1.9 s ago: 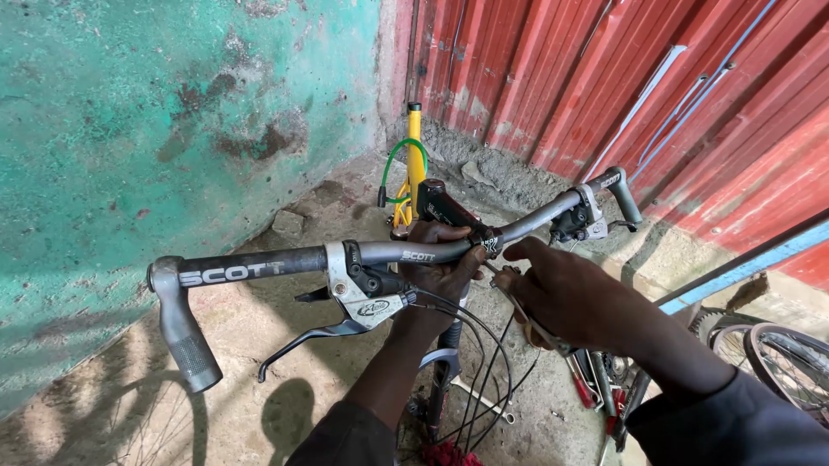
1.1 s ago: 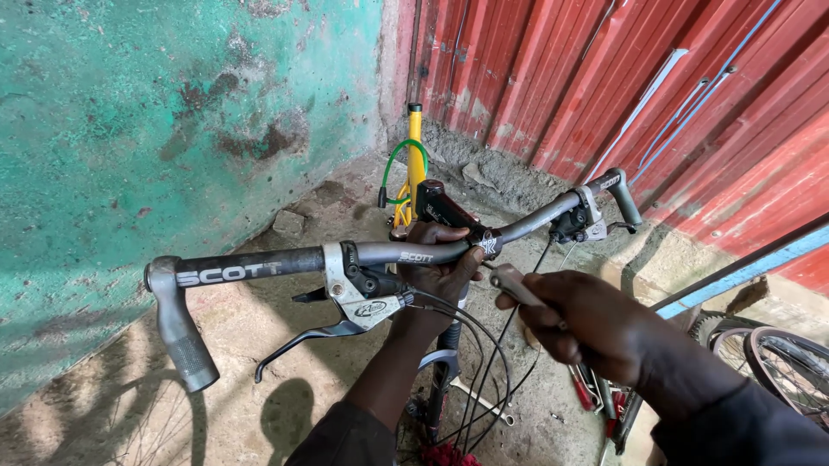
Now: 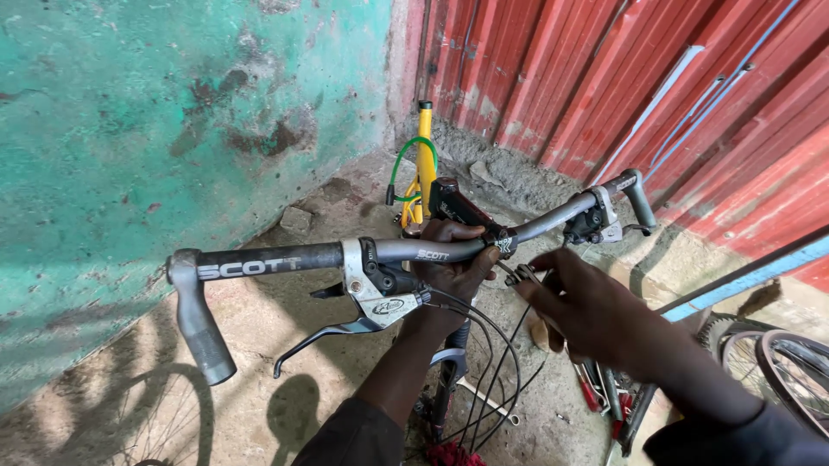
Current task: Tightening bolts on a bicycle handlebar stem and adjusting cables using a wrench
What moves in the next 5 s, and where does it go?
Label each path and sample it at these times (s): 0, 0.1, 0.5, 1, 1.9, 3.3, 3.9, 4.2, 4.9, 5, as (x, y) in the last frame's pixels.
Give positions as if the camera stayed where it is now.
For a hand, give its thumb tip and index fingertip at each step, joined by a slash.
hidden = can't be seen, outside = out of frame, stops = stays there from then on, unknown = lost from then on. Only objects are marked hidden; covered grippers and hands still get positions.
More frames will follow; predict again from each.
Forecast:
folding hex key multi-tool: (534, 283) (529, 287) (541, 298) (521, 284) (524, 283) (534, 281) (545, 315) (523, 280) stops
right hand: (527, 289)/(539, 278) (514, 331)/(541, 274) (533, 266)/(505, 309) (531, 299)/(540, 283) (521, 300)/(538, 285) (534, 292)/(554, 298) (517, 284)/(528, 290) (516, 291)/(533, 299) (536, 294)/(539, 296) (529, 300)/(541, 294)

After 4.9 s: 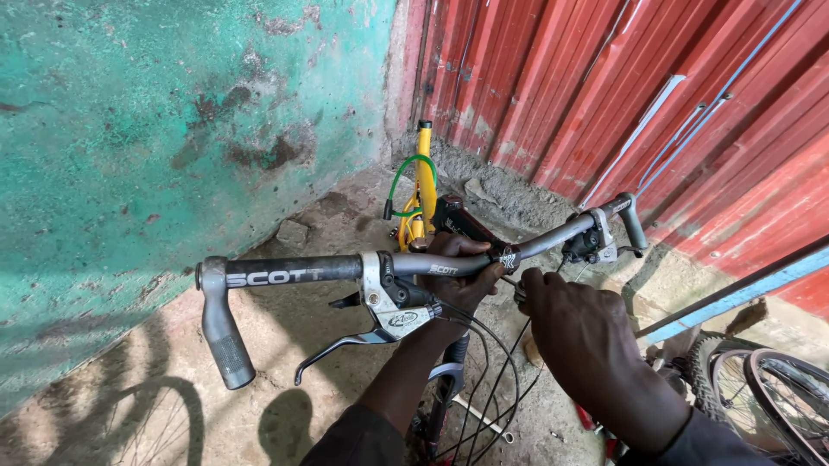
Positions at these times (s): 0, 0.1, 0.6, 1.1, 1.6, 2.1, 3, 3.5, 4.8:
gray Scott handlebar with black stem and brake levers: (483, 261) (484, 260) (488, 259) (499, 255) (494, 252) (495, 252) (483, 259) stops
folding hex key multi-tool: (521, 294) (520, 293) (527, 324) (532, 325) (545, 331) (662, 273) (562, 276) (576, 276) (578, 280)
left hand: (500, 262)/(485, 251) (501, 263)/(486, 252) (487, 265)/(477, 250) (489, 262)/(480, 250) (487, 260)/(476, 248) (486, 261)/(476, 251) (491, 270)/(480, 241) (489, 267)/(482, 241) (484, 269)/(482, 246)
right hand: (535, 305)/(538, 307) (528, 311)/(539, 304) (512, 283)/(481, 302) (508, 298)/(499, 297) (519, 302)/(509, 309) (645, 233)/(641, 267) (600, 226)/(579, 222) stops

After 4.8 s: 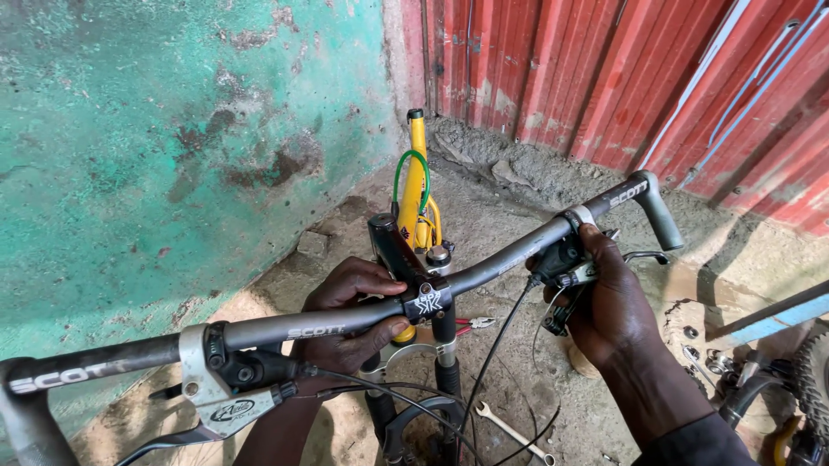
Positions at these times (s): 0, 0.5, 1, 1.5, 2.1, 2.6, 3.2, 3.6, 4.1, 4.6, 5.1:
left hand: (403, 320)/(400, 291) (407, 321)/(401, 285) (405, 322)/(404, 290) (400, 316)/(401, 285) (400, 317)/(399, 286) (401, 317)/(400, 284) (397, 317)/(387, 291) (394, 313)/(383, 294) stops

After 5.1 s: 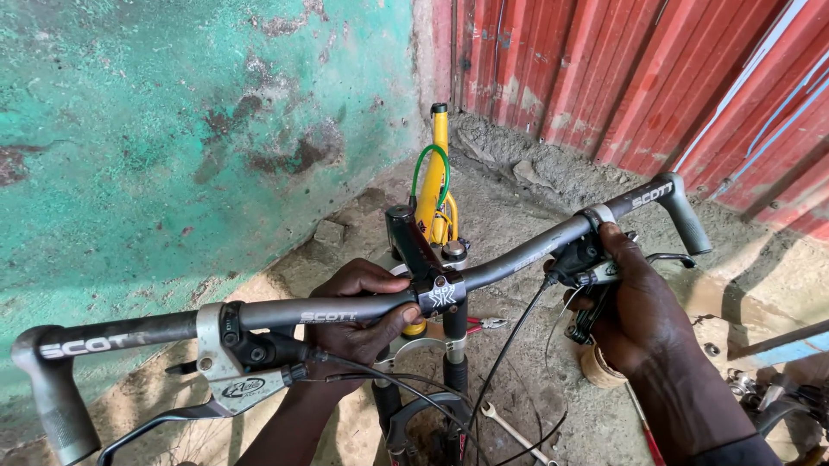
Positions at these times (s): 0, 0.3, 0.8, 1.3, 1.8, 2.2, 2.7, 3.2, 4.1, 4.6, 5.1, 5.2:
folding hex key multi-tool: (587, 317) (592, 315) (594, 317) (600, 314) (599, 315) (571, 322) (630, 352) (490, 316) (485, 314) stops
right hand: (608, 228)/(592, 236) (607, 223)/(594, 229) (641, 219)/(587, 231) (617, 235)/(597, 250) (611, 239)/(594, 243) (630, 261)/(576, 254) (599, 322)/(607, 329) (462, 288)/(452, 295) (455, 292)/(448, 304) stops

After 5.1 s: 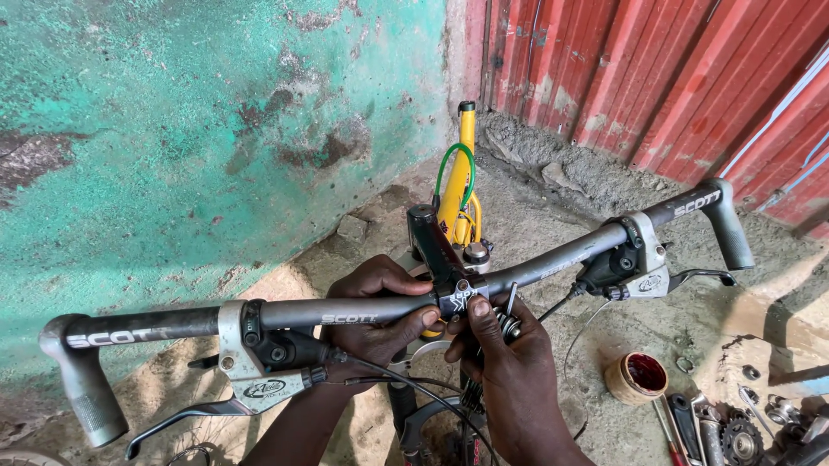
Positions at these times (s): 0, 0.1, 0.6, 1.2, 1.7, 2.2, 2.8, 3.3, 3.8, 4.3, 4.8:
gray Scott handlebar with black stem and brake levers: (453, 298) (453, 297) (453, 299) (456, 296) (453, 295) (454, 293) (449, 292) (423, 298) (413, 305) (397, 308) (402, 307)
folding hex key multi-tool: (504, 326) (504, 325) (505, 327) (503, 320) (502, 318) (503, 318) (492, 387) (512, 432) (481, 360) (445, 347) (464, 401)
left hand: (431, 307)/(426, 289) (429, 308)/(425, 287) (433, 307)/(424, 292) (431, 310)/(424, 289) (422, 311)/(415, 286) (429, 305)/(422, 289) (424, 302)/(417, 287) (407, 303)/(398, 292) (401, 307)/(396, 296) stops
right hand: (477, 299)/(467, 312) (477, 298)/(466, 310) (477, 298)/(466, 309) (468, 300)/(467, 303) (467, 297)/(466, 299) (469, 295)/(463, 300) (503, 325)/(462, 325) (488, 388)/(490, 403) (460, 351)/(460, 357) (441, 346)/(447, 331) (448, 304)/(435, 349)

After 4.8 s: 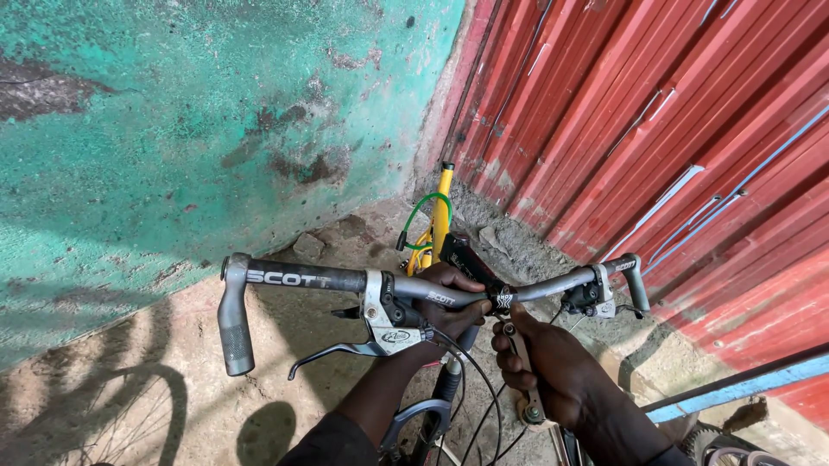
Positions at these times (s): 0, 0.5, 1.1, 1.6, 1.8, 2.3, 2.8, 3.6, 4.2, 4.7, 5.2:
folding hex key multi-tool: (522, 369) (520, 385) (538, 366) (532, 360) (538, 365) (516, 333) (529, 365) (546, 341) (530, 323) (539, 368) (546, 365)
right hand: (513, 301)/(501, 332) (505, 330)/(505, 344) (519, 327)/(518, 353) (522, 330)/(526, 365) (527, 346)/(494, 353) (519, 338)/(534, 353) (519, 334)/(512, 333) (533, 334)/(527, 334) (517, 326)/(518, 329) (514, 336)/(516, 340) (538, 325)/(508, 329)

